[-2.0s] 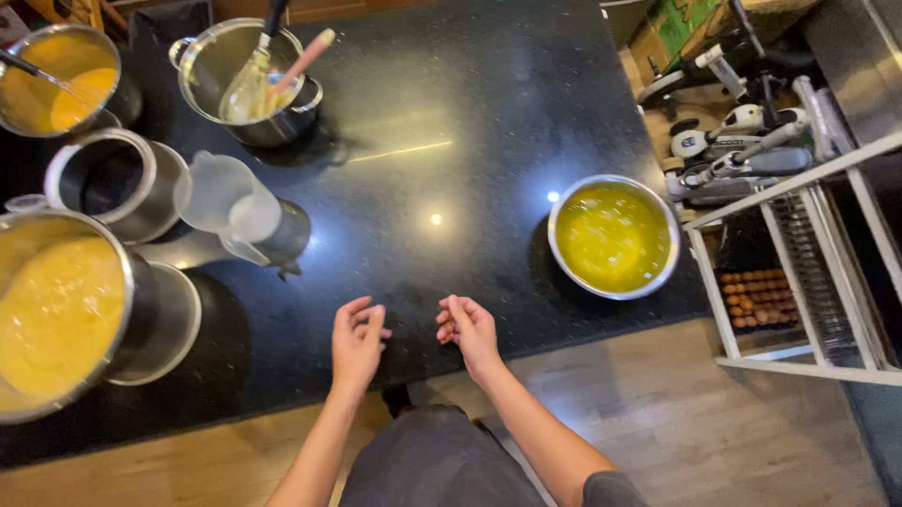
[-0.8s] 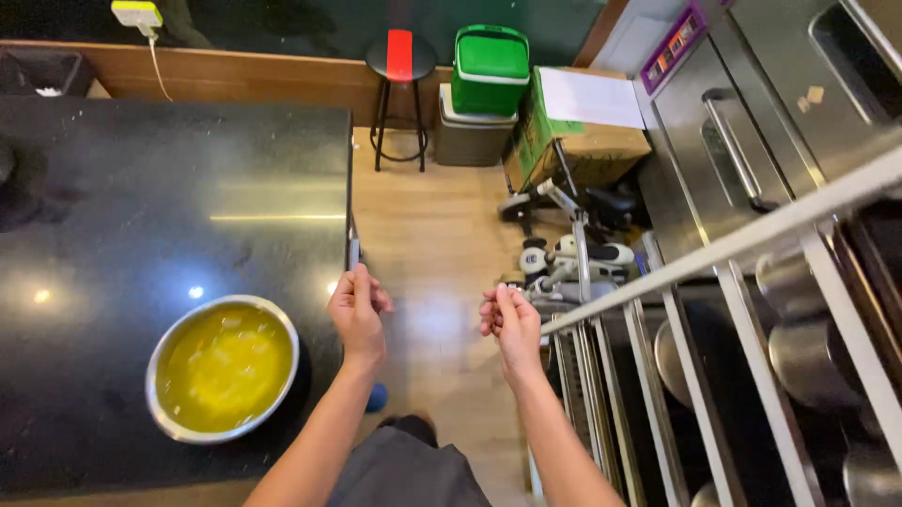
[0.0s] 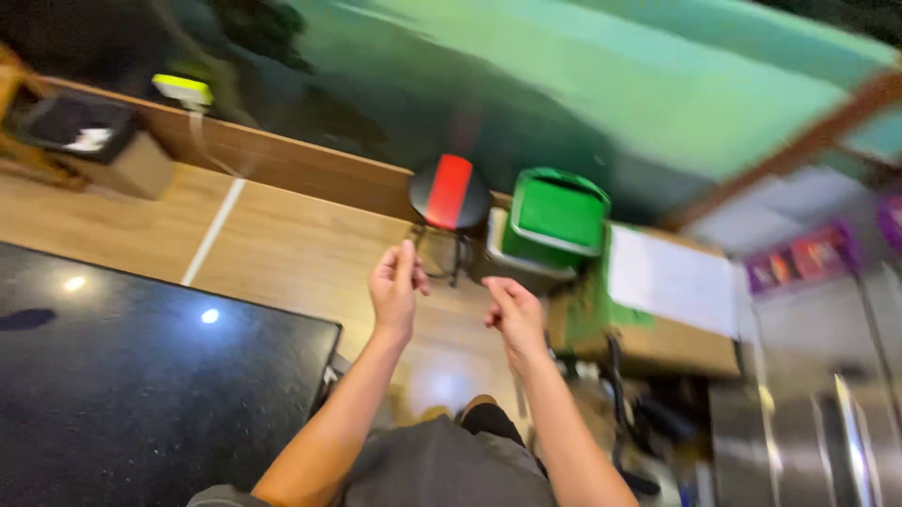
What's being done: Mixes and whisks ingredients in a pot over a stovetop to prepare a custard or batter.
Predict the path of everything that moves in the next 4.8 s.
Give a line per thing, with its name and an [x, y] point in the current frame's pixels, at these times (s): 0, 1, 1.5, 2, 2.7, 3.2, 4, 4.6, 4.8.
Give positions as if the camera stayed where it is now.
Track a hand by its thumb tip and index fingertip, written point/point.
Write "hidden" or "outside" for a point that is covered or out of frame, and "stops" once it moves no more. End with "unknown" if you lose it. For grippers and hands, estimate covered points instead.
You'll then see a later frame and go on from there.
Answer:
wire whisk with thin black handle: outside outside outside outside outside outside [217, 28] [217, 60] [217, 60]
left hand: [404, 244]/[414, 263] [333, 56]/[348, 63] [290, 55]/[300, 59] [306, 68]/[308, 83] [290, 68]/[292, 84] [290, 97]/[295, 113] [183, 64]/[189, 80] [91, 36]/[131, 52] [107, 38]/[136, 45]
right hand: [494, 284]/[485, 285] [390, 30]/[383, 37] outside [234, 7]/[223, 10] outside outside [188, 15]/[190, 23] outside outside

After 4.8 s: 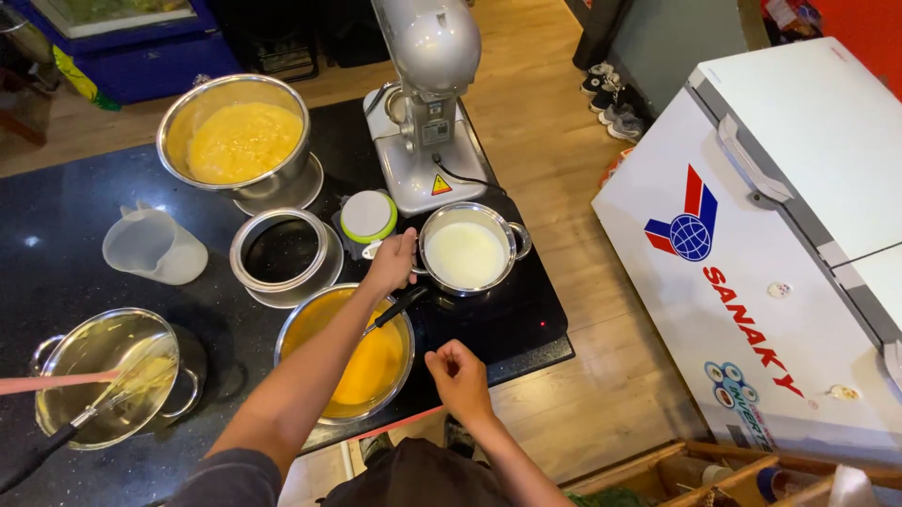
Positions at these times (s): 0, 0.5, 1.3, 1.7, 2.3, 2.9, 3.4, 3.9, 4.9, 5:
small steel two-handled milk pot: [467, 249] [392, 236] [206, 340] [220, 336] [235, 328] [232, 324] [228, 330] stops
wire whisk with thin black handle: [381, 320] [381, 320] [361, 328] [370, 327] [377, 326] [375, 324] [387, 303] [387, 329] [391, 333] [393, 303]
left hand: [413, 230]/[416, 256] [330, 234]/[347, 262] [149, 369]/[187, 385] [169, 362]/[202, 379] [179, 350]/[210, 366] [177, 350]/[211, 363] [177, 353]/[207, 371] stops
right hand: [429, 354]/[439, 366] [422, 314]/[439, 300] [420, 267]/[418, 305] [396, 265]/[405, 299] [400, 270]/[413, 304] [396, 267]/[408, 300] [403, 252]/[419, 288] [385, 268]/[408, 298] [381, 275]/[407, 303] [394, 259]/[414, 293]

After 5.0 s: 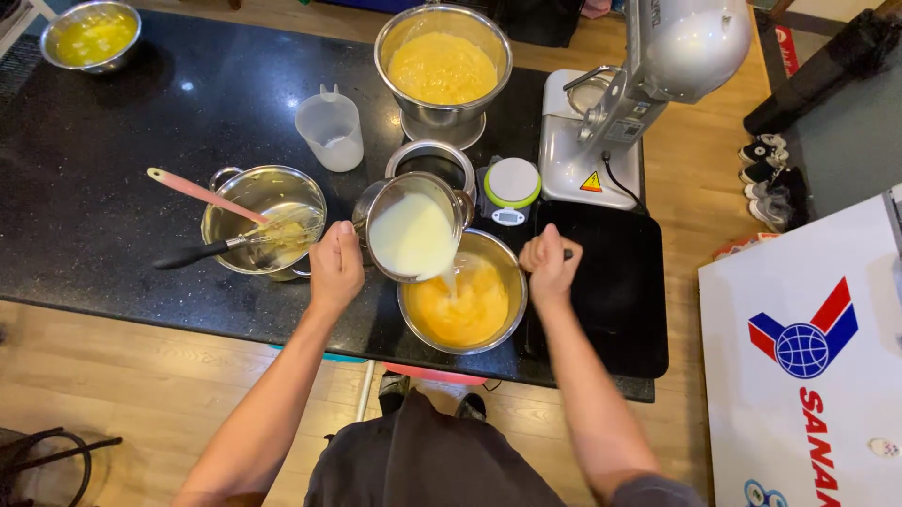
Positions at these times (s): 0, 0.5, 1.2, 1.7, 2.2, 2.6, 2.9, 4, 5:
wire whisk with thin black handle: [516, 266] [502, 295] [497, 265] [516, 273] [496, 283] [513, 259] [500, 261] [498, 294] [488, 302]
left hand: [348, 225]/[352, 249] [348, 225]/[351, 250] [347, 223]/[349, 249] [349, 222]/[350, 248] [357, 221]/[355, 247] [354, 223]/[350, 251] [350, 223]/[348, 247] [367, 234]/[364, 248] [389, 263]/[368, 267]
right hand: [542, 227]/[542, 265] [530, 238]/[539, 274] [538, 234]/[539, 274] [530, 225]/[534, 262] [523, 230]/[529, 266] [539, 221]/[539, 258] [541, 222]/[538, 262] [525, 238]/[532, 275] [512, 246]/[520, 283]

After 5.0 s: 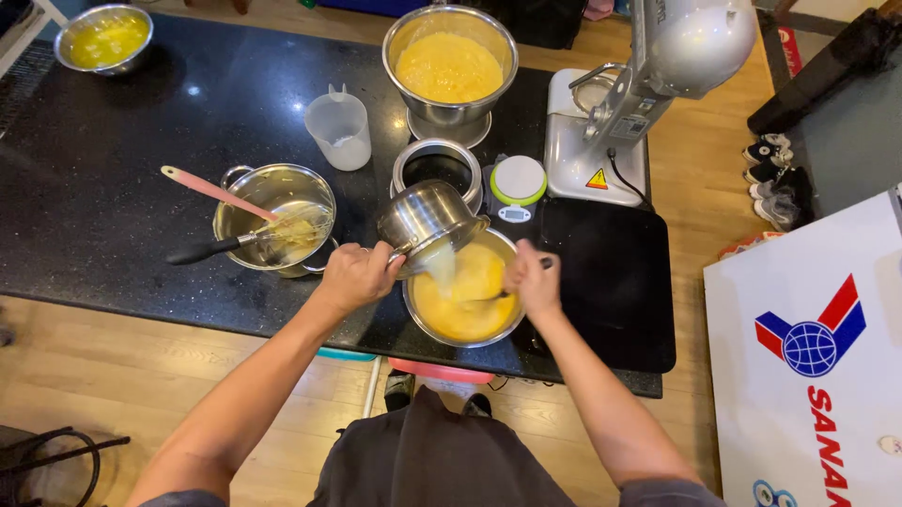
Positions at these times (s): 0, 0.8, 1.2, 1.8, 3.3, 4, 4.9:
small steel two-handled milk pot: [428, 225] [432, 208] [427, 197] [529, 184] [615, 229] stops
steel mixing bowl of egg yolk mixture: [465, 287] [465, 287] [465, 287] [465, 287] [443, 270] [444, 271] [449, 276]
wire whisk with thin black handle: [499, 296] [512, 263] [483, 281] [484, 294] [463, 252] [481, 273] [474, 243]
left hand: [403, 257]/[383, 261] [397, 241]/[374, 245] [363, 197]/[363, 212] [466, 164]/[474, 191] [382, 290]/[385, 283] [384, 282]/[386, 281] [360, 290]/[363, 291]
right hand: [522, 240]/[530, 277] [532, 229]/[531, 265] [508, 238]/[512, 274] [505, 263]/[511, 298] [486, 221]/[498, 258] [496, 211]/[506, 247] [494, 205]/[504, 242]

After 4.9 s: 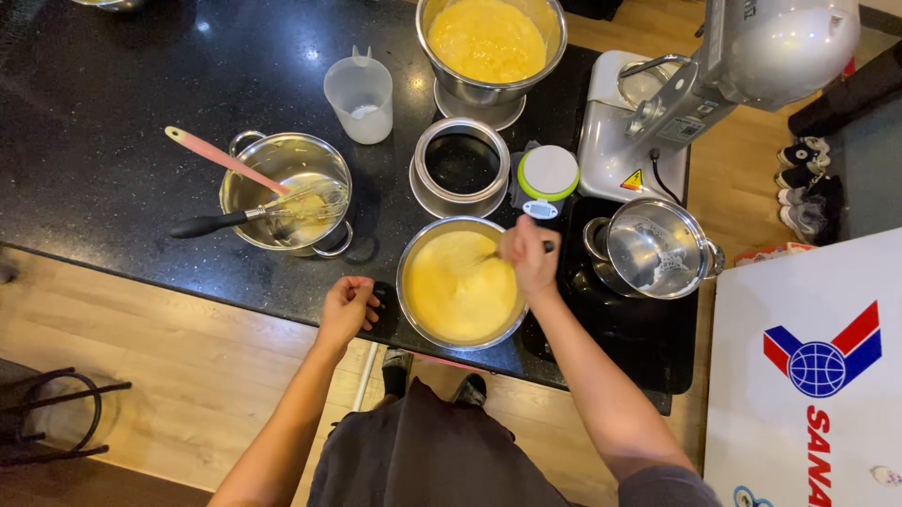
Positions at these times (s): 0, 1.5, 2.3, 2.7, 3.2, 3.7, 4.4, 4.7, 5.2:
wire whisk with thin black handle: [498, 255] [506, 290] [539, 303] [563, 334] [743, 340] [698, 289] [665, 288] stops
pink-handled spatula: [235, 165] [235, 165] [235, 165] [235, 165] [235, 165] [235, 165] [235, 165] [240, 177] [228, 190]
left hand: [370, 284]/[372, 284] [365, 300]/[368, 294] [215, 217]/[192, 202] [399, 311]/[391, 296] [428, 326]/[431, 317] [356, 266]/[368, 253] [173, 167]/[160, 156] [213, 163]/[191, 139] [172, 214]/[154, 219]
right hand: [525, 217]/[530, 257] [517, 219]/[533, 255] [615, 245]/[597, 284] [637, 304]/[607, 335] [824, 371]/[763, 371] [760, 280]/[734, 285] [783, 282]/[752, 297] [673, 313]/[690, 321] [251, 273]/[258, 265]

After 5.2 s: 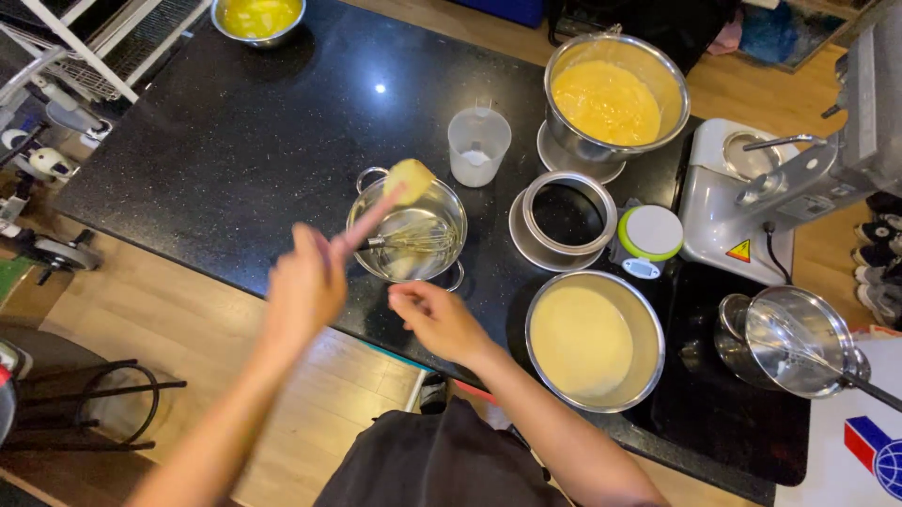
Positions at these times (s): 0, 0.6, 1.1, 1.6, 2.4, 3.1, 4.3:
pink-handled spatula: [369, 221] [471, 245] [514, 242] [467, 240] [477, 241] [479, 210] [559, 258]
wire whisk with thick black handle: [376, 242] [377, 236] [373, 230] [371, 228] [369, 222] [372, 221] [376, 247]
left hand: [338, 243]/[320, 246] [347, 250]/[331, 251] [338, 228]/[330, 237] [337, 224]/[327, 234] [336, 216]/[326, 227] [336, 215]/[326, 225] [533, 357]/[535, 367]
right hand: [394, 301]/[393, 293] [490, 264]/[510, 266] [537, 244]/[567, 240] [488, 249]/[505, 278] [502, 263]/[521, 256] [504, 232]/[512, 251] [593, 276]/[599, 272]

